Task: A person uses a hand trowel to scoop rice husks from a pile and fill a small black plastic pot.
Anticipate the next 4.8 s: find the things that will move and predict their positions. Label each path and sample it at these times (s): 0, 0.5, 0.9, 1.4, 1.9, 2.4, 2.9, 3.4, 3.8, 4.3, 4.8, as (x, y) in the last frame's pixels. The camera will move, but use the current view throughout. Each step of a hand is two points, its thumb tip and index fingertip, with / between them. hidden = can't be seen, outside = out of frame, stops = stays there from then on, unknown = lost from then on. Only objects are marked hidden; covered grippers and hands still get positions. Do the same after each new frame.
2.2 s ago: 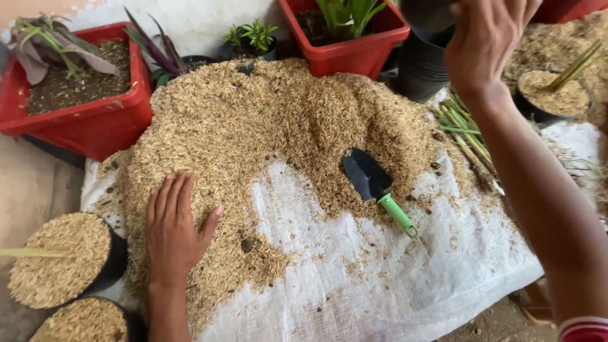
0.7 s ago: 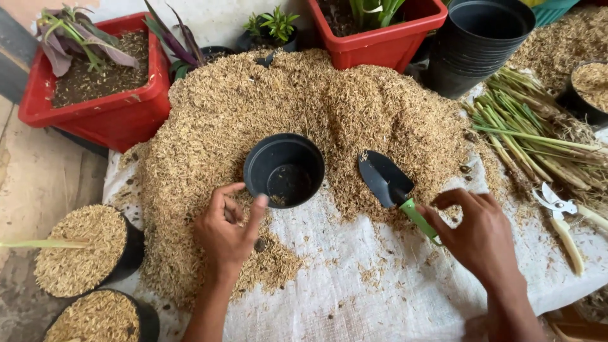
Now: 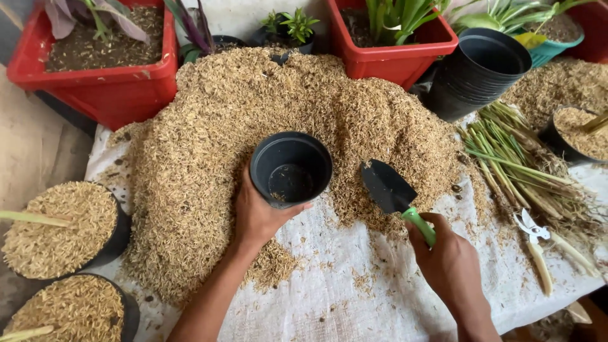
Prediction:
hand trowel with green handle: (399, 201) (344, 133) (343, 140) (344, 139) (326, 146) (376, 169) (337, 138) (347, 137) (339, 141) (369, 114) (315, 117)
right hand: (408, 229)/(419, 220) (347, 151)/(355, 146) (348, 151)/(353, 148) (352, 153)/(358, 146) (348, 163)/(351, 142) (393, 179)/(400, 205) (335, 153)/(340, 144) (354, 151)/(357, 148) (357, 161)/(363, 144) (371, 138)/(352, 134) (289, 139)/(293, 135)

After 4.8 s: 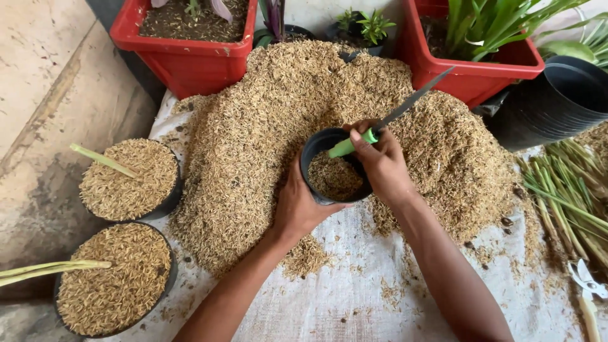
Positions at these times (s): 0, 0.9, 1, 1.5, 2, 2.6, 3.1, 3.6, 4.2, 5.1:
hand trowel with green handle: (385, 123) (355, 144) (343, 152) (350, 157) (353, 156) (349, 149) (352, 151) (349, 165) (347, 162) (358, 144)
right hand: (352, 139)/(356, 136) (324, 150)/(343, 161) (326, 164)/(341, 168) (345, 170)/(354, 178) (345, 175)/(354, 181) (342, 178)/(352, 176) (335, 175)/(361, 189) (322, 174)/(345, 181) (328, 174)/(348, 181) (353, 157)/(356, 160)

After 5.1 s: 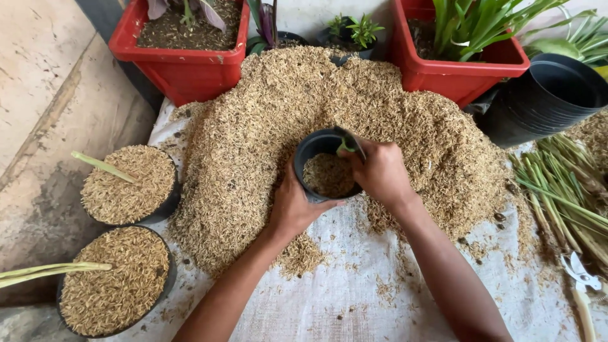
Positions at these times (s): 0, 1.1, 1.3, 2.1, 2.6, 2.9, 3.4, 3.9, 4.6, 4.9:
hand trowel with green handle: (350, 144) (344, 139) (338, 147) (346, 143) (354, 144) (356, 140) (346, 146) (338, 150) (358, 143) (356, 147)
right hand: (345, 157)/(348, 161) (335, 162)/(347, 168) (335, 164)/(333, 158) (329, 171)/(340, 171) (341, 164)/(349, 162) (345, 159)/(355, 148) (328, 160)/(337, 148) (321, 165)/(335, 161) (338, 162)/(348, 157) (345, 167)/(359, 161)

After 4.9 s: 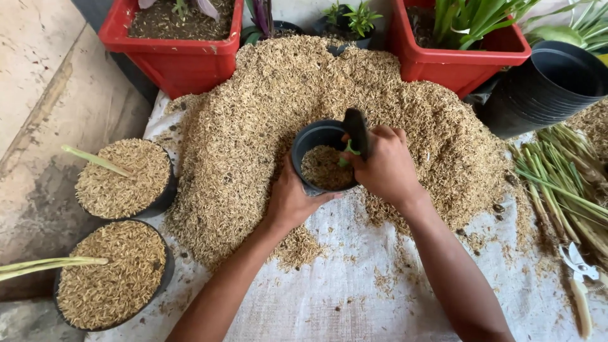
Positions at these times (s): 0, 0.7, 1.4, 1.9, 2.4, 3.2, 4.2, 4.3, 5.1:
hand trowel with green handle: (354, 139) (347, 137) (348, 133) (349, 133) (342, 135) (349, 137) (335, 144) (339, 144) (342, 145)
right hand: (344, 159)/(358, 153) (332, 159)/(343, 150) (340, 157)/(349, 143) (340, 158)/(348, 146) (327, 161)/(334, 149) (337, 154)/(350, 150) (317, 161)/(330, 156) (318, 158)/(329, 153) (332, 170)/(347, 166)

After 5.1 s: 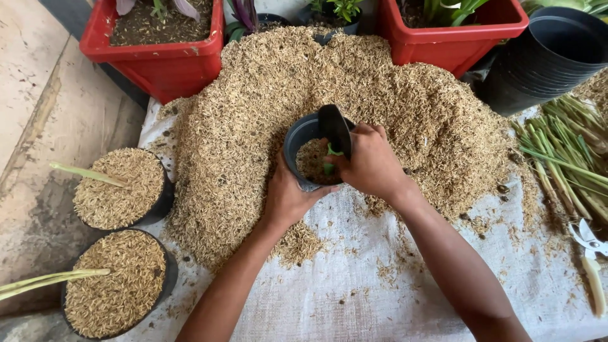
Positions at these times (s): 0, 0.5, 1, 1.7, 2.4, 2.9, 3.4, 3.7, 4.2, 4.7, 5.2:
hand trowel with green handle: (334, 138) (340, 135) (339, 128) (328, 135) (337, 136) (336, 136) (345, 127) (469, 99) (424, 127) (430, 168) (402, 153)
right hand: (326, 163)/(341, 158) (338, 159)/(347, 150) (335, 147)/(346, 138) (318, 160)/(328, 147) (323, 151)/(332, 133) (335, 158)/(338, 144) (338, 136)/(346, 113) (410, 119)/(415, 100) (438, 145)/(435, 143) (447, 183)/(455, 172) (403, 164)/(410, 157)

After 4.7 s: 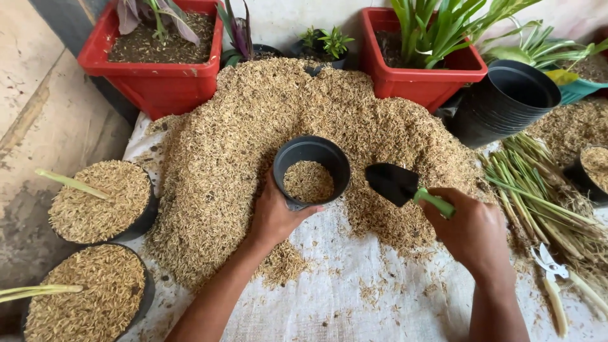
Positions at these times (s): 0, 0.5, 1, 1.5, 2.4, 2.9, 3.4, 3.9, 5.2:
hand trowel with green handle: (409, 191) (382, 177) (367, 165) (380, 164) (369, 162) (359, 167) (348, 169) (365, 150) (341, 139)
right hand: (424, 205)/(430, 195) (383, 187)/(390, 181) (374, 173)/(375, 165) (392, 168)/(394, 164) (379, 172)/(385, 167) (372, 180)/(375, 173) (365, 187)/(365, 178) (385, 175)/(388, 160) (323, 170)/(340, 160)

